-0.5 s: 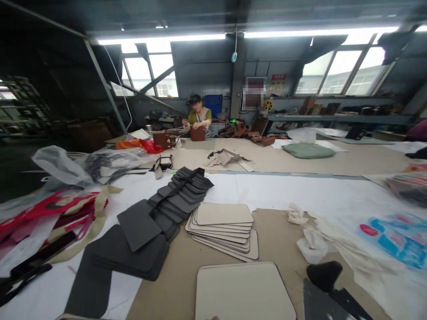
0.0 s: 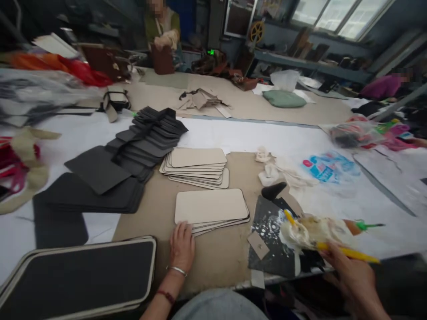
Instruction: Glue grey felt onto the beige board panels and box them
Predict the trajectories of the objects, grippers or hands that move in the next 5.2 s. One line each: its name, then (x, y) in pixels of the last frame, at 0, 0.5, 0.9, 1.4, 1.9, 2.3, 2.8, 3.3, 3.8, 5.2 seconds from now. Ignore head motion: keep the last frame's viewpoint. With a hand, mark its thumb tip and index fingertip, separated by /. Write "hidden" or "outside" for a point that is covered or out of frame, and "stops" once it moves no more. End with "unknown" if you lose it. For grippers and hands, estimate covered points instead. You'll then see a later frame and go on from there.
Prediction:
yellow-handled glue brush: hidden (245, 206) (197, 204) (255, 196) (193, 204) (225, 192) (249, 190) (237, 193) (222, 196) (208, 208)

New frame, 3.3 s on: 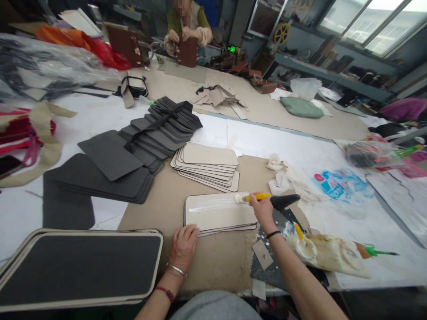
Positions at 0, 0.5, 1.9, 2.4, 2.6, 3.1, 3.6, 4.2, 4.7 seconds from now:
yellow-handled glue brush: (251, 201) (236, 202) (220, 211) (232, 212) (232, 217) (263, 219) (231, 233) (219, 228) (235, 220)

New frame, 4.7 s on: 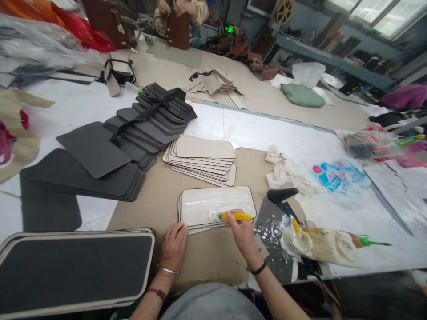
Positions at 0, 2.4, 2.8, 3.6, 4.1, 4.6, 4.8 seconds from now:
yellow-handled glue brush: (231, 216) hidden (249, 203) (257, 206) (256, 204) stops
grey felt sheet: (93, 148) (89, 132) (186, 185) (218, 205) stops
left hand: (187, 232)/(189, 226) (19, 134)/(32, 125) (149, 197)/(149, 192) (191, 212)/(186, 221) stops

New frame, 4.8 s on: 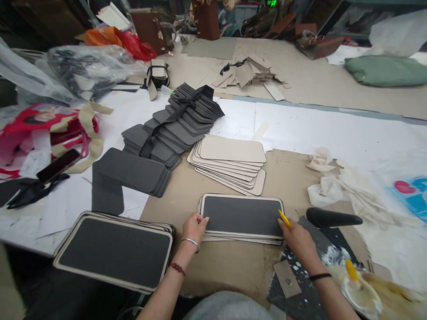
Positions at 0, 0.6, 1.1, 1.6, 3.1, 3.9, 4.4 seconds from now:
yellow-handled glue brush: (286, 221) (284, 221) (285, 222) (285, 221) (304, 249) (301, 253) (301, 261)
left hand: (207, 219)/(203, 224) (207, 218)/(202, 226) (206, 217)/(202, 212) (212, 215)/(207, 214) stops
right hand: (280, 221)/(282, 225) (280, 221)/(282, 225) (280, 221)/(282, 225) (279, 221)/(282, 224) (295, 227)/(293, 230) (290, 235)/(286, 231) (289, 238)/(286, 236)

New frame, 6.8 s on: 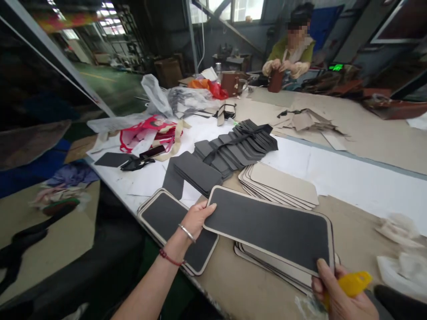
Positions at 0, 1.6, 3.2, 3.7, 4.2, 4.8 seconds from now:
yellow-handled glue brush: hidden (216, 261) (349, 294) hidden outside outside
beige board panel: (267, 228) (172, 226) hidden hidden hidden (189, 223)
grey felt sheet: (267, 228) (173, 226) hidden hidden hidden (187, 223)
beige board panel: (284, 264) (284, 264) (304, 259) (291, 255) (279, 251) (279, 251)
left hand: (219, 206)/(221, 206) (147, 203)/(148, 206) unknown

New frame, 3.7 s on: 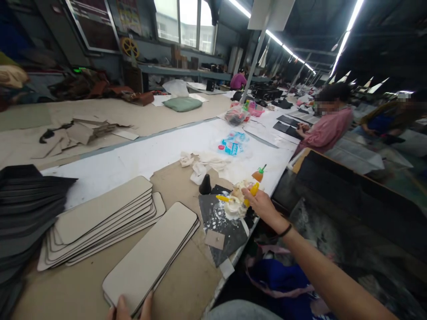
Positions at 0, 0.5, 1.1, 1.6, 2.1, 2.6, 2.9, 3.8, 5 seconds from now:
yellow-handled glue brush: (251, 196) (238, 198) (240, 202) (244, 200) (246, 198) (120, 267) (157, 230) (172, 215) (183, 198)
beige board panel: (160, 241) (157, 250) stops
right hand: (244, 190)/(246, 198) (236, 198)/(236, 199) (238, 205)/(237, 206) (243, 198)/(243, 199) (237, 197)/(239, 203) (114, 261)/(122, 261) (151, 227)/(157, 227) (167, 217)/(167, 217) (179, 197)/(183, 198)

